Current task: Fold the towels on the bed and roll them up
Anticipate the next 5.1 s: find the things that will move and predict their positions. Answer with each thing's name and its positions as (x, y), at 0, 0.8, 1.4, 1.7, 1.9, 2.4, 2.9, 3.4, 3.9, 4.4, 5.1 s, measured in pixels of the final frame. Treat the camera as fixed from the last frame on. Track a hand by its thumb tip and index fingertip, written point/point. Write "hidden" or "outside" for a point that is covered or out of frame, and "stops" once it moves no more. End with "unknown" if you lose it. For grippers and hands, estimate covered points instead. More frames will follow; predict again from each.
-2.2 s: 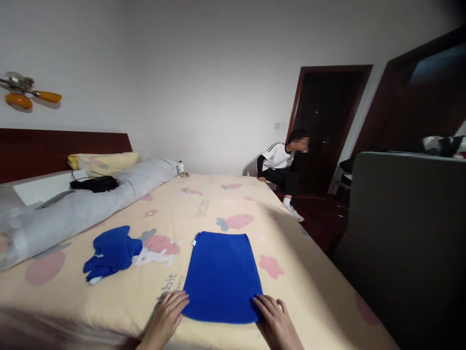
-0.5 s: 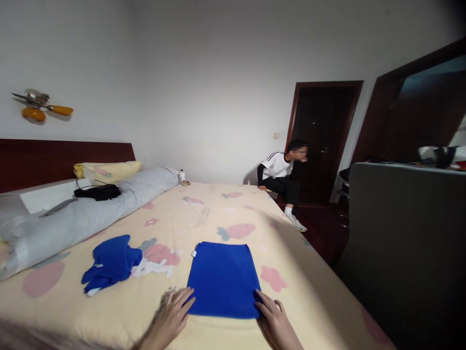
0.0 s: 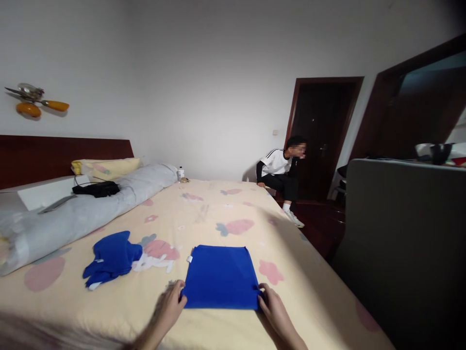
blue towel: (221, 278) (221, 278) (220, 280) (221, 279) (221, 275) (220, 278) (218, 288) (218, 284) (218, 285) (216, 279) (218, 277)
left hand: (178, 298)/(184, 289) (185, 307)/(196, 289) (180, 294)/(188, 287) (192, 295)/(202, 278) (214, 310)/(222, 284) (181, 300)/(199, 287) (178, 300)/(187, 290) (213, 309)/(219, 283) (181, 303)/(196, 286) (181, 278)/(185, 269) (193, 288)/(198, 269)
right hand: (260, 296)/(257, 292) (260, 309)/(249, 291) (259, 293)/(255, 288) (245, 296)/(241, 282) (226, 309)/(221, 286) (253, 300)/(246, 288) (254, 293)/(252, 286) (232, 309)/(226, 286) (250, 298)/(245, 283) (248, 272)/(246, 267) (241, 285)/(238, 268)

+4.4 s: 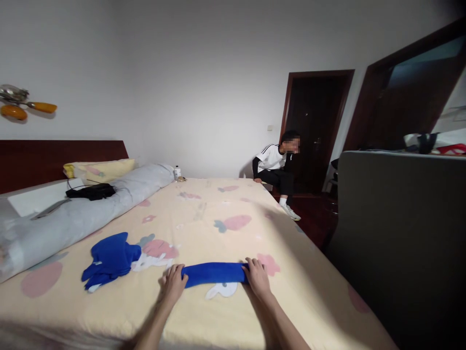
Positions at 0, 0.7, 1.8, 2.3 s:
blue towel: (215, 273) (217, 271) (231, 279) (273, 233)
left hand: (180, 275)/(185, 266) (193, 284)/(198, 265) (226, 318)/(228, 296) (225, 321)/(227, 299)
right hand: (246, 265)/(244, 261) (240, 278)/(236, 261) (228, 255)/(224, 244) (274, 205)/(274, 200)

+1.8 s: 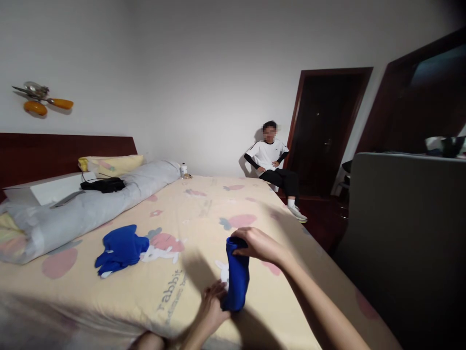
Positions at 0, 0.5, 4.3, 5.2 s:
blue towel: (237, 274) (281, 231) (331, 276) (331, 276)
blue towel: (122, 248) (122, 248) (188, 256) (207, 276)
left hand: (230, 311)/(232, 291) (229, 314)/(231, 293) (208, 265)/(214, 262) (235, 292)/(231, 298)
right hand: (235, 250)/(231, 240) (282, 204)/(283, 199) (250, 282)/(241, 280) (235, 289)/(237, 288)

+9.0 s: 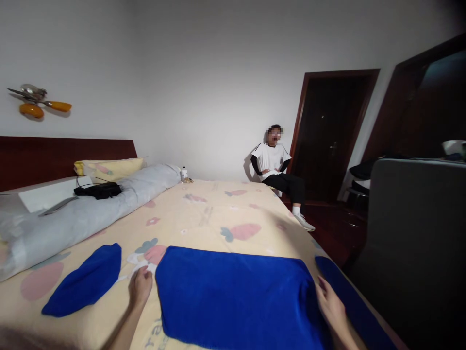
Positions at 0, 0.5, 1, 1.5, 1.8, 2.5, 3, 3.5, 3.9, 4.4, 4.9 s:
left hand: (150, 271)/(153, 266) (166, 290)/(166, 294) (138, 307)/(130, 307) (147, 310)/(146, 299) (172, 311)/(168, 290) (213, 306)/(213, 286) (171, 311)/(173, 290) (207, 265)/(207, 254) (177, 258)/(177, 249) (217, 317)/(215, 295) (170, 316)/(168, 293)
right hand: (315, 285)/(314, 279) (319, 315)/(324, 327) (355, 339)/(358, 340) (329, 334)/(333, 319) (314, 345)/(305, 322) (243, 312)/(245, 291) (285, 321)/(285, 302) (249, 271)/(251, 260) (286, 270)/(291, 261) (267, 318)/(268, 295) (315, 346)/(307, 323)

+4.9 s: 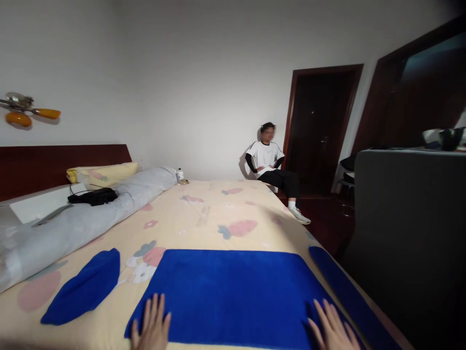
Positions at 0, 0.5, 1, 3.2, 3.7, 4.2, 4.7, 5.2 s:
blue towel: (235, 296) (235, 296) (235, 296) (235, 296) (232, 286) (241, 281) (216, 264) (212, 263)
left hand: (171, 313)/(168, 291) (212, 317)/(208, 294) (178, 315)/(180, 292) (235, 254)/(236, 249) (234, 248)/(231, 244) (221, 222)/(219, 220) (181, 206)/(181, 205) (176, 207)/(176, 207)
right hand: (309, 328)/(301, 308) (266, 318)/(266, 295) (293, 314)/(289, 292) unknown

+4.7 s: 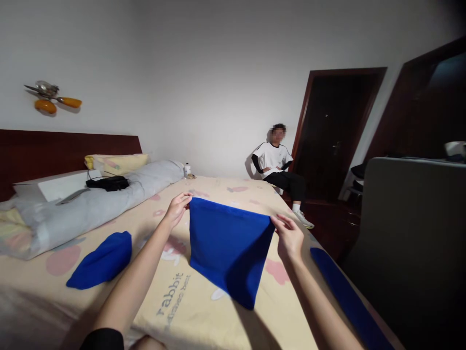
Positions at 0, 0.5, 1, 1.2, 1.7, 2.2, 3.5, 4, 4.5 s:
blue towel: (229, 247) (225, 245) (226, 241) (226, 242) (226, 244) (222, 238) (221, 276) stops
left hand: (194, 197)/(192, 197) (190, 198)/(189, 198) (191, 206)/(190, 201) (190, 206)/(187, 206) (188, 206)/(184, 208) (189, 200)/(184, 200) (169, 311)/(176, 312) (217, 293)/(220, 275) (204, 295)/(207, 275)
right hand: (272, 215)/(277, 214) (270, 208)/(271, 206) (265, 208)/(267, 206) (265, 208)/(269, 210) (266, 209)/(271, 213) (255, 201)/(260, 205) (263, 317)/(266, 322) (223, 294)/(225, 276) (228, 294)/(232, 275)

